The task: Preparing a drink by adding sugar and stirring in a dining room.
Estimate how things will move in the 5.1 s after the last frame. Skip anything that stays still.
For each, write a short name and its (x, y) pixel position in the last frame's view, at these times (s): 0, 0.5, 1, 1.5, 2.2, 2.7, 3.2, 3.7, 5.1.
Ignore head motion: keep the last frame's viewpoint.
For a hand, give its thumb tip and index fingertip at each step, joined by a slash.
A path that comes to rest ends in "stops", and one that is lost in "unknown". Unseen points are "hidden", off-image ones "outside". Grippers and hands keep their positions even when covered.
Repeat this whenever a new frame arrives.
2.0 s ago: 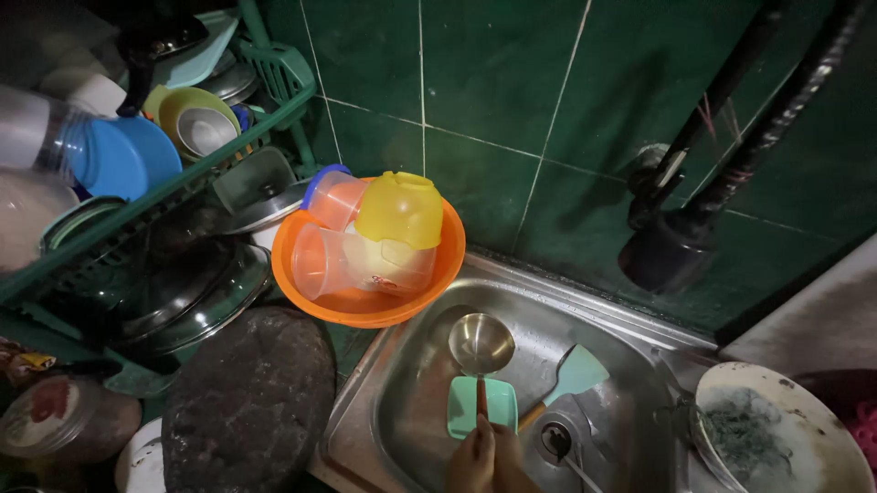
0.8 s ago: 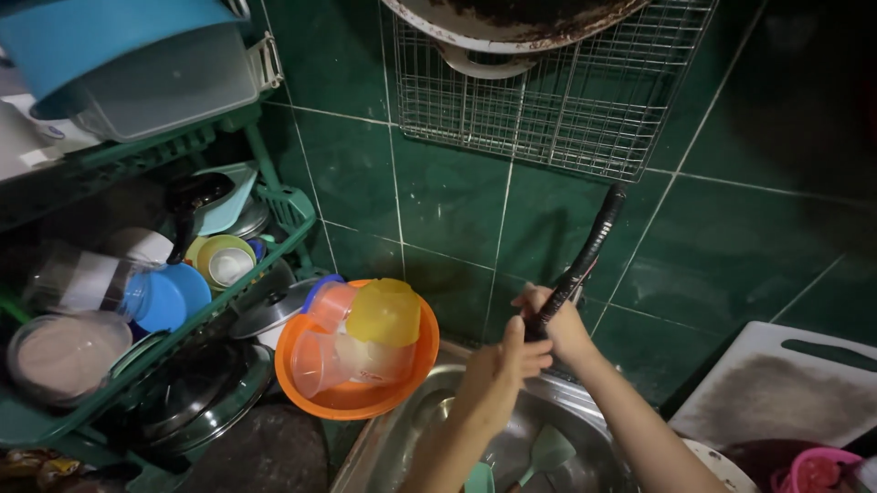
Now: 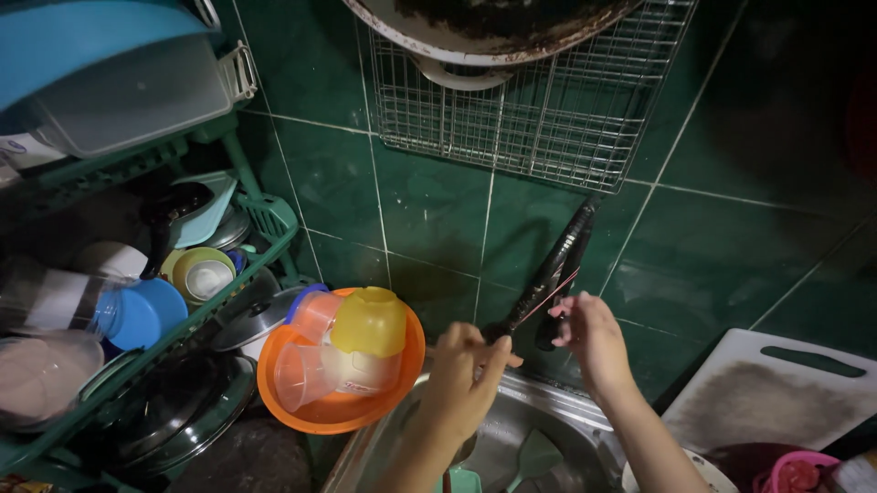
black flexible faucet: (547, 278) (561, 289) (559, 302) (559, 302) hidden hidden hidden hidden hidden
left hand: (504, 333)/(511, 349) (524, 371)/(518, 357) (427, 393)/(447, 374) outside unknown
right hand: (580, 295)/(562, 302) (594, 307)/(571, 308) (583, 358)/(557, 366) (548, 362)/(509, 369) outside unknown

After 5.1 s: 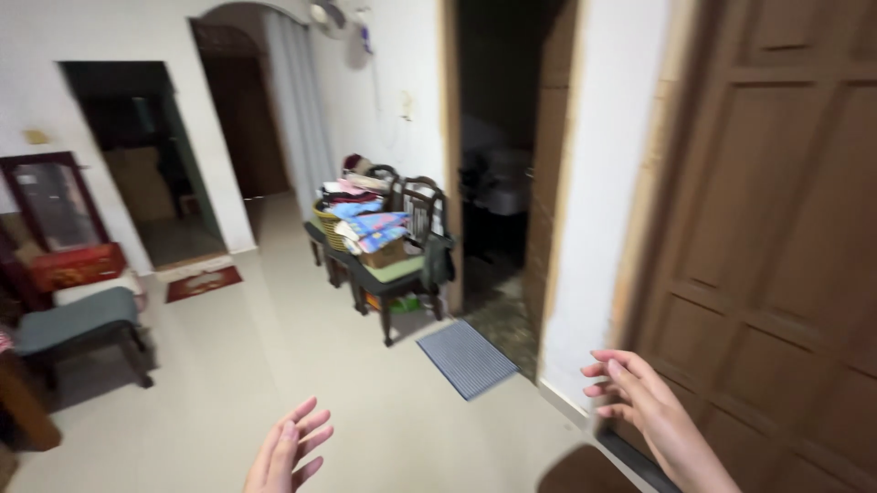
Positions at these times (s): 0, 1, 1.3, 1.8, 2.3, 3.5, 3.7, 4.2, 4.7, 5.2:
left hand: (289, 420)/(309, 404) (114, 294)/(133, 293) (75, 310)/(92, 309) outside outside outside outside outside outside outside
right hand: (617, 362)/(591, 358) (333, 240)/(329, 244) (293, 231)/(292, 233) (192, 213)/(184, 219) (82, 218)/(74, 226) outside outside outside outside outside

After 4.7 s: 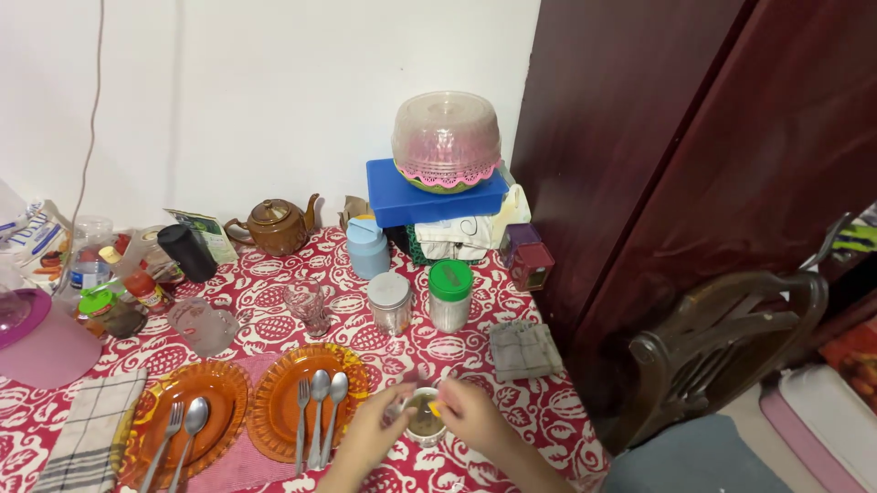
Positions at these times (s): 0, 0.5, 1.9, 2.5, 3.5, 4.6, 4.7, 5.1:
tea bag with yellow tag: (425, 415) (435, 401) (426, 422) (429, 415) (436, 420) stops
left hand: (414, 412)/(412, 387) (416, 352)/(414, 321) (422, 368)/(428, 340) (411, 394)/(419, 372) (308, 443)/(307, 424) (318, 428)/(319, 409) stops
right hand: (436, 407)/(445, 404) (417, 340)/(413, 333) (428, 340)/(431, 342) (425, 374)/(429, 370) (432, 339)/(436, 335) (427, 352)/(432, 349) (431, 370)/(436, 363) (429, 346)/(434, 341)

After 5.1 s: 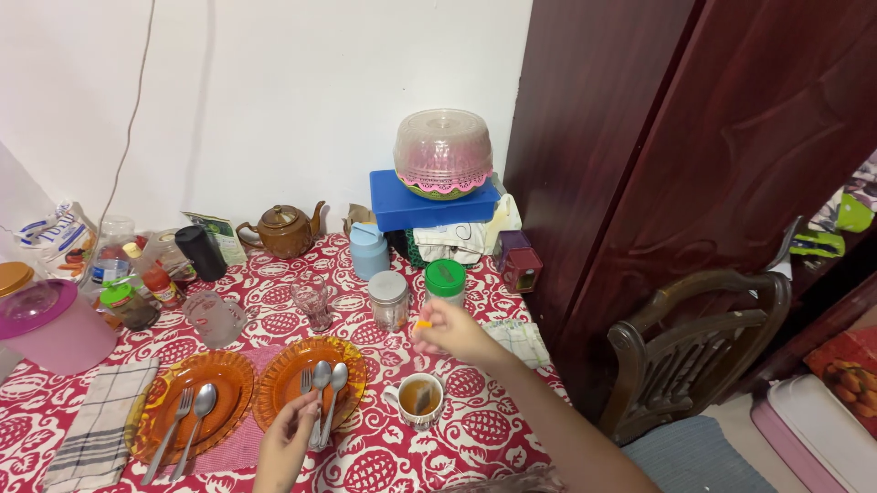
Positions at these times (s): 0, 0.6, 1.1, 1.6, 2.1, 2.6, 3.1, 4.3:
tea bag with yellow tag: (423, 398) (420, 400) (415, 386) (420, 398) (416, 380) (421, 397) (420, 394) (408, 394)
left hand: (312, 408)/(314, 394) (312, 410)/(314, 396) (312, 407)/(313, 391) (312, 409)/(315, 395) (311, 409)/(314, 394) (312, 403)/(314, 390) (315, 405)/(318, 389) (361, 372)/(368, 362)
right hand: (417, 329)/(423, 325) (421, 361)/(424, 356) (410, 312)/(415, 310) (423, 363)/(425, 356) (408, 314)/(413, 310) (422, 356)/(425, 350) (414, 322)/(417, 317) (380, 332)/(386, 329)

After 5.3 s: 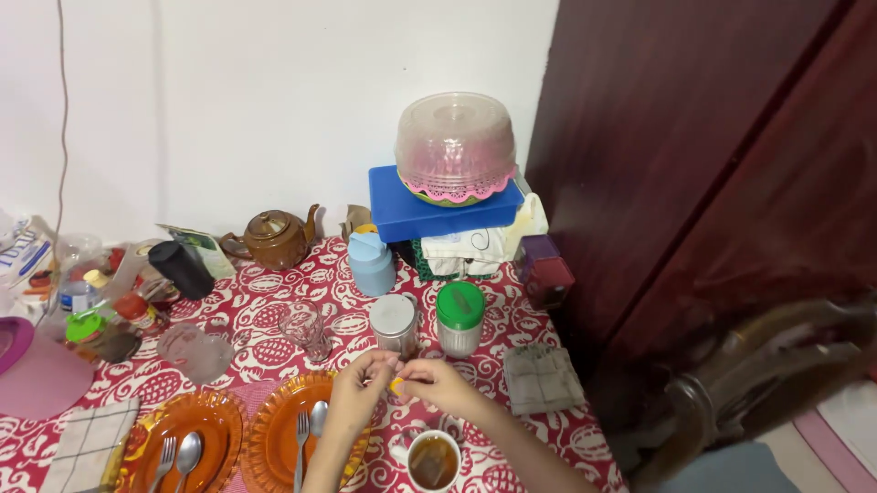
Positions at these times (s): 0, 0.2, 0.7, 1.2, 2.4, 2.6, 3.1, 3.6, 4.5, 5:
glass sugar jar: (459, 334) (459, 334) (459, 334) (458, 334) (461, 397) (458, 397) (459, 406) (460, 401) (456, 401) (468, 384)
green jar lid: (460, 303) (460, 303) (460, 303) (456, 302) (463, 368) (461, 369) (467, 380) (461, 373) (462, 373) (527, 350)
left hand: (389, 365)/(396, 356) (382, 372)/(385, 366) (393, 422)/(390, 417) (384, 444)/(383, 455) (468, 416)/(437, 372) (478, 412)/(439, 361) (475, 416)/(444, 362) (477, 416)/(444, 355) (476, 414)/(445, 365) (476, 416)/(447, 357)
right hand: (401, 388)/(397, 383) (403, 386)/(403, 385) (411, 411)/(404, 404) (440, 323)/(433, 285) (456, 406)/(447, 345) (450, 404)/(452, 344) (479, 413)/(442, 372) (452, 399)/(450, 350) (475, 409)/(434, 363) (514, 375)/(518, 324)

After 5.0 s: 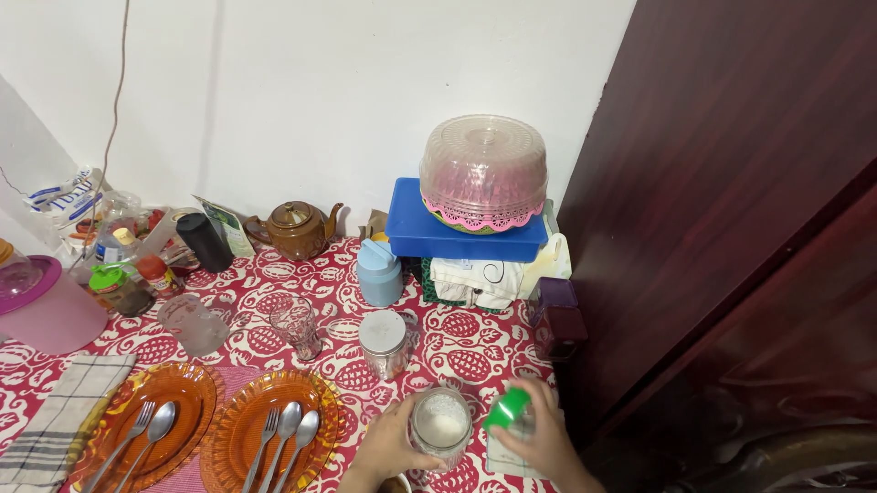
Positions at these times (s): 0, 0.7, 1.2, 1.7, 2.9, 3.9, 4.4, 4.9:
green jar lid: (508, 409) (506, 452) stops
metal spoon: (300, 442) (300, 442) (300, 442) (311, 438) outside outside outside outside
left hand: (440, 467)/(426, 392) (378, 431)/(363, 407) (302, 463)/(303, 443) (330, 453)/(338, 448) outside outside outside outside
right hand: (490, 432)/(508, 376) (503, 485)/(519, 437) outside/(473, 479) outside (441, 490)/(440, 479) (442, 477)/(439, 471) (452, 468)/(442, 471) (472, 475)/(460, 470)

